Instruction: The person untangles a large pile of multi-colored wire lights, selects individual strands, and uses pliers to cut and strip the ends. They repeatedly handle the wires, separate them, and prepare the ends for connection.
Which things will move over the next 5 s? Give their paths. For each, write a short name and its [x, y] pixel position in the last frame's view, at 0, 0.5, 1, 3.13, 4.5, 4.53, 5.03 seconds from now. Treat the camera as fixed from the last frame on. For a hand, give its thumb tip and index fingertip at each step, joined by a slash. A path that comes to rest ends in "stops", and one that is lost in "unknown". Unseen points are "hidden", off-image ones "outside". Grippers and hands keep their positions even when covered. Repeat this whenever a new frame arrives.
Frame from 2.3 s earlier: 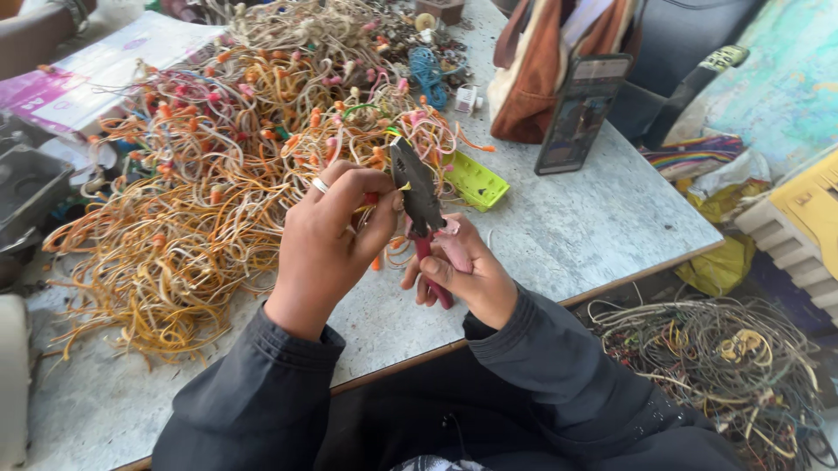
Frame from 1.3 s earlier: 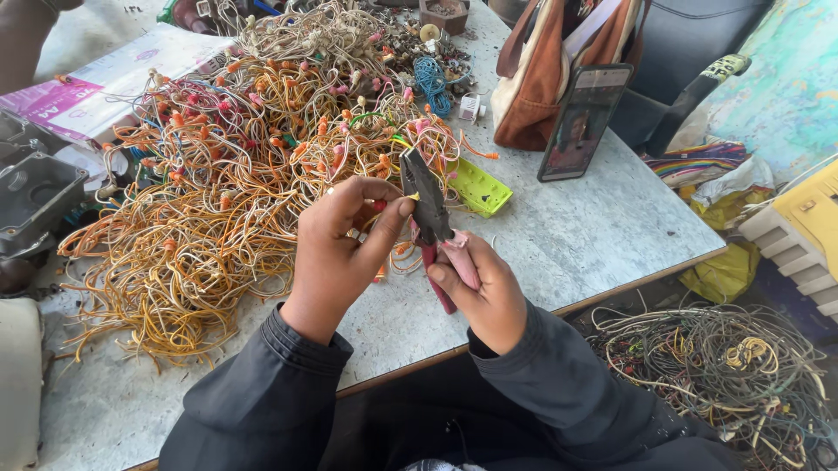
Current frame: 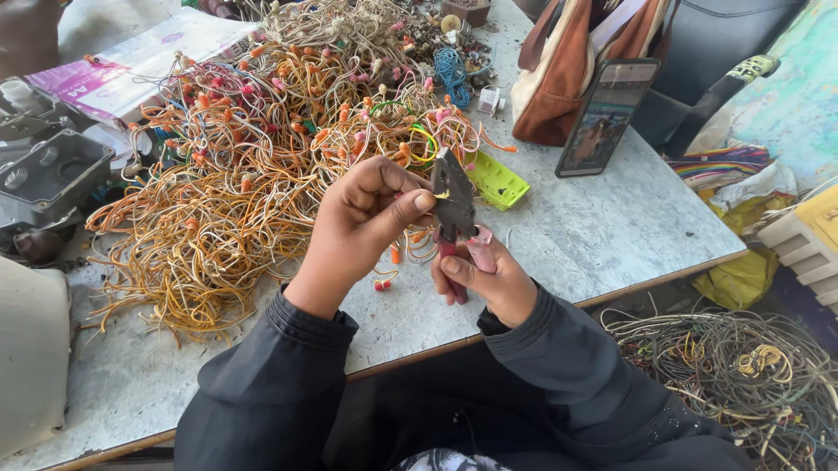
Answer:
pliers with red and pink handles: [457, 229] [446, 226] [451, 227] hidden [447, 206] [452, 208] [450, 217]
yellow wire strand with red bulbs: [403, 216] [395, 209] [395, 211] hidden [424, 196] [431, 195] [429, 207]
left hand: [424, 198]/[417, 196] [417, 192]/[408, 188] [424, 195]/[412, 199] [383, 185]/[378, 178] [418, 195]/[417, 183] [422, 197]/[421, 185] [428, 208]/[428, 194]
right hand: [447, 261]/[442, 242] [445, 265]/[453, 228] [450, 267]/[456, 242] [366, 177]/[385, 150] [450, 257]/[445, 222] [453, 258]/[448, 224] [447, 268]/[431, 246]

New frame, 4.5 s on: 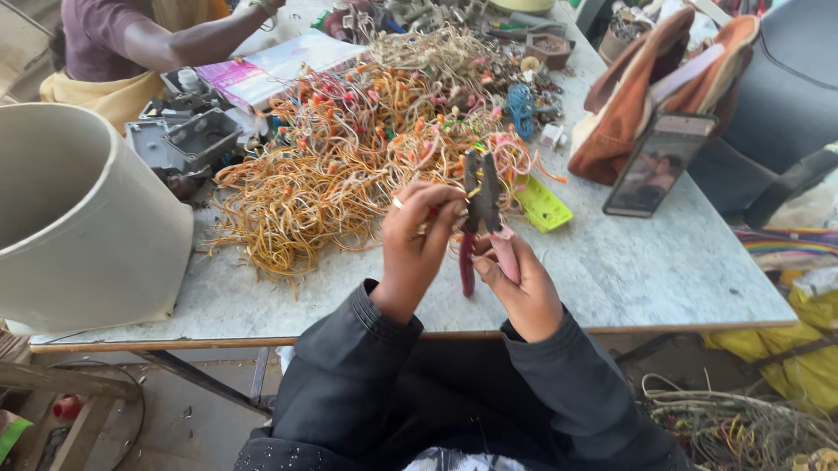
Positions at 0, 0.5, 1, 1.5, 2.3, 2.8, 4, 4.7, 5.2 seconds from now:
pliers with red and pink handles: [486, 222] [485, 231] [484, 224] [489, 241] [489, 227] [492, 232] [488, 222] [492, 226] [503, 242]
yellow wire strand with red bulbs: [461, 203] [459, 213] [458, 206] [448, 210] [462, 201] [458, 204] [455, 196] [469, 215] [482, 233]
left hand: [454, 203]/[454, 193] [459, 214]/[460, 202] [448, 203]/[446, 194] [436, 210]/[448, 194] [460, 215]/[467, 196] [459, 216]/[465, 197] [452, 196]/[457, 178] [468, 220]/[474, 197] [481, 231]/[490, 213]
right hand: [477, 264]/[481, 236] [472, 273]/[464, 253] [461, 252]/[457, 258] [486, 271]/[477, 283] [486, 273]/[483, 252] [485, 293]/[481, 234] [480, 265]/[477, 253] [487, 271]/[501, 257] [493, 282]/[521, 259]

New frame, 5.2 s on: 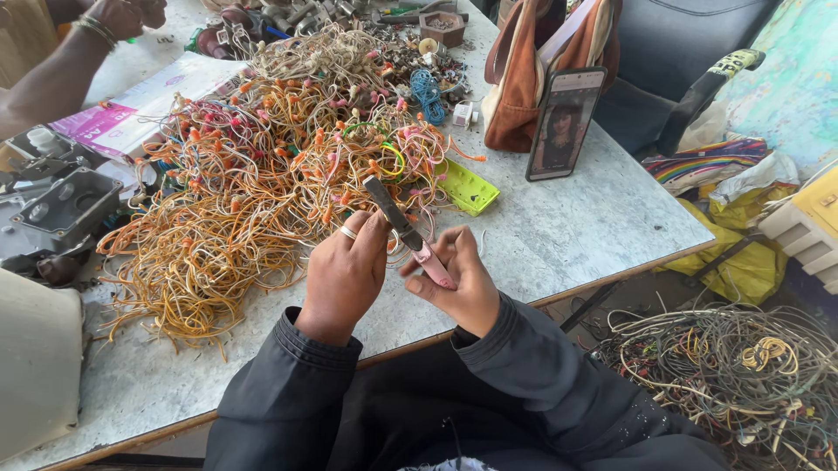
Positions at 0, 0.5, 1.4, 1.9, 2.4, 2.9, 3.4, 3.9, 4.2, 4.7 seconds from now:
pliers with red and pink handles: [411, 238] [409, 238] [396, 229] [407, 220] [406, 219] [413, 226] [456, 292] [423, 215] [398, 239] [420, 240]
yellow wire strand with red bulbs: [386, 235] [368, 215] [342, 207] [366, 213] [378, 209] [375, 210] [326, 189] [323, 273] [341, 289] [366, 290]
yellow wire strand with small bulbs: hidden hidden hidden hidden hidden hidden hidden hidden [346, 259] [363, 258]
left hand: [386, 234]/[388, 213] [358, 207]/[359, 193] [344, 201]/[348, 195] [365, 207]/[382, 208] [382, 218]/[378, 200] [373, 211]/[374, 191] [321, 189]/[329, 178] [307, 263]/[319, 231] [325, 290]/[336, 262] [363, 296]/[362, 269]
right hand: [411, 283]/[435, 250] [399, 281]/[409, 271] [404, 281]/[410, 255] [410, 271]/[413, 245] [409, 269]/[408, 235] [402, 263]/[400, 251] [462, 328]/[445, 312] [439, 256]/[437, 197] [400, 270]/[406, 252] [373, 312]/[373, 287]

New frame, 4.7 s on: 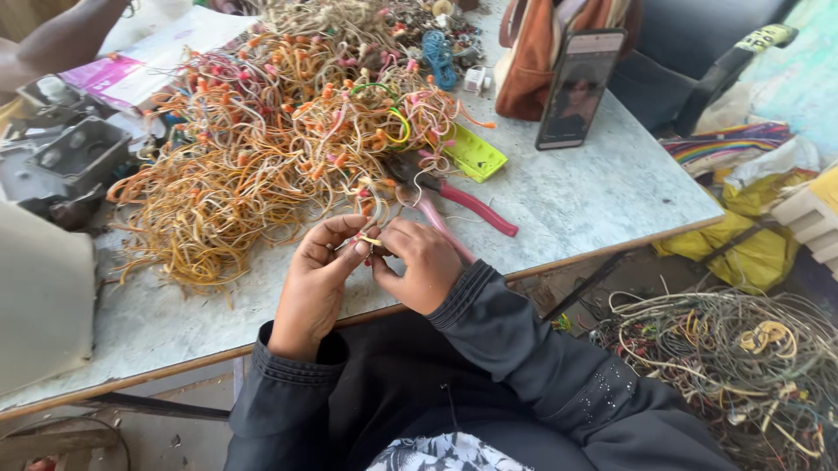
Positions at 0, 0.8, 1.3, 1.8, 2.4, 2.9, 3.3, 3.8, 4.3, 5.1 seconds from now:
yellow wire strand with red bulbs: [367, 241] [366, 234] [355, 320] [501, 215] [531, 202] [503, 224] [369, 253] hidden hidden hidden
yellow wire strand with small bulbs: [365, 209] [360, 207] [306, 211] [294, 222] [312, 227] [322, 231] [322, 231] [322, 231] [279, 224] [277, 207]
left hand: [363, 246]/[364, 221] [354, 233]/[359, 219] [290, 217]/[300, 206] [291, 230]/[291, 212] [300, 233]/[306, 216] [360, 250]/[322, 212] [358, 259]/[359, 244] outside [284, 204]/[259, 197] [293, 168]/[294, 176]
right hand: [371, 263]/[373, 238] [376, 251]/[382, 240] [381, 326]/[384, 315] [517, 201]/[512, 191] [556, 187]/[538, 183] [520, 216]/[512, 208] [489, 246]/[486, 225] [454, 248]/[450, 233] [451, 238]/[445, 226] [324, 189]/[319, 165]

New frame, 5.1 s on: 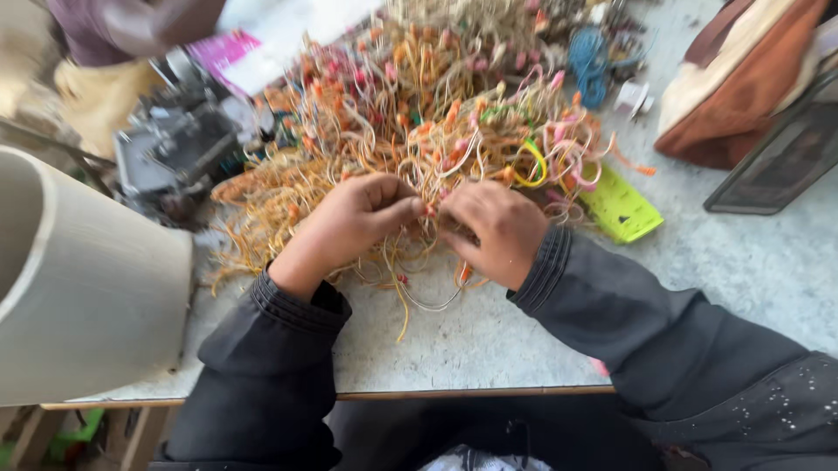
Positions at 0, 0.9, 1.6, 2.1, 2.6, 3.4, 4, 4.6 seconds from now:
yellow wire strand with small bulbs: [399, 268] [436, 284] [438, 221] [451, 206] [548, 153] [516, 183] [491, 216] [509, 240]
white wire strand with red bulb: hidden hidden hidden hidden hidden [497, 182] [467, 204] [471, 197]
tangled clump of orange and pink wire lights: [482, 147] [482, 147] [482, 147] [482, 147] [491, 152] [502, 143] stops
left hand: [417, 209]/[414, 213] [433, 213]/[427, 228] [410, 188]/[407, 204] [439, 202]/[436, 217] [397, 170]/[403, 179] [440, 216]/[451, 186] [465, 216]/[470, 176] [453, 208]/[454, 181]
right hand: [447, 236]/[447, 208] [450, 241]/[453, 213] [469, 230]/[474, 219] [466, 226]/[460, 190] [643, 79]/[637, 83] [523, 177]/[521, 165] [496, 210]/[496, 197] [478, 230]/[483, 183]

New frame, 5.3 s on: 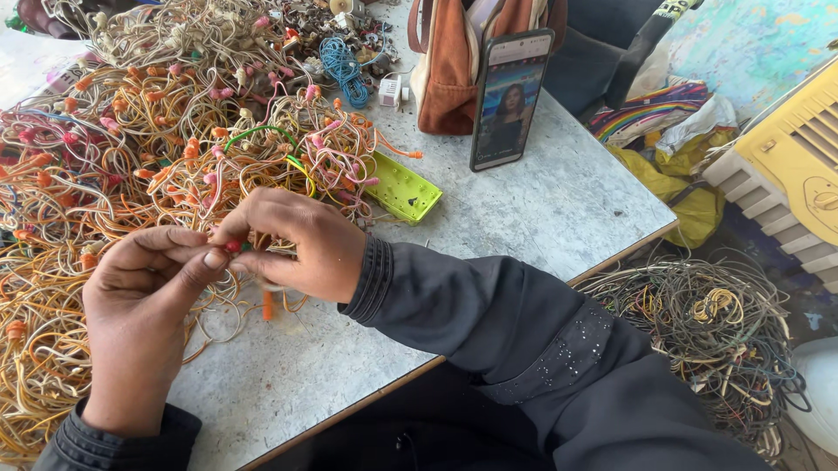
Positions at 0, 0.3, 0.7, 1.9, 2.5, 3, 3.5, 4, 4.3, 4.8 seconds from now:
yellow wire strand with small bulbs: [246, 251] [251, 264] [258, 264] [237, 266] [243, 251] [242, 247] [228, 248] [218, 251] [206, 267] [222, 269]
white wire strand with red bulb: [233, 245] [239, 241] [242, 241] [222, 251] [219, 258] [215, 242] [207, 250] [200, 254] [200, 250] [204, 249]
left hand: [212, 257]/[201, 237] [213, 258]/[207, 232] [220, 258]/[220, 241] [208, 251]/[216, 233] [192, 248]/[210, 235] [203, 252]/[211, 231] [177, 251]/[202, 246] [168, 246]/[200, 246] [201, 253]/[203, 230] [205, 252]/[207, 231]
right hand: [235, 262]/[225, 237] [237, 261]/[242, 237] [243, 260]/[241, 235] [234, 253]/[224, 242] [237, 260]/[213, 238] [234, 263]/[220, 239] [228, 264]/[220, 244] [239, 243]/[238, 232] [239, 243]/[236, 229] [236, 250]/[232, 230]

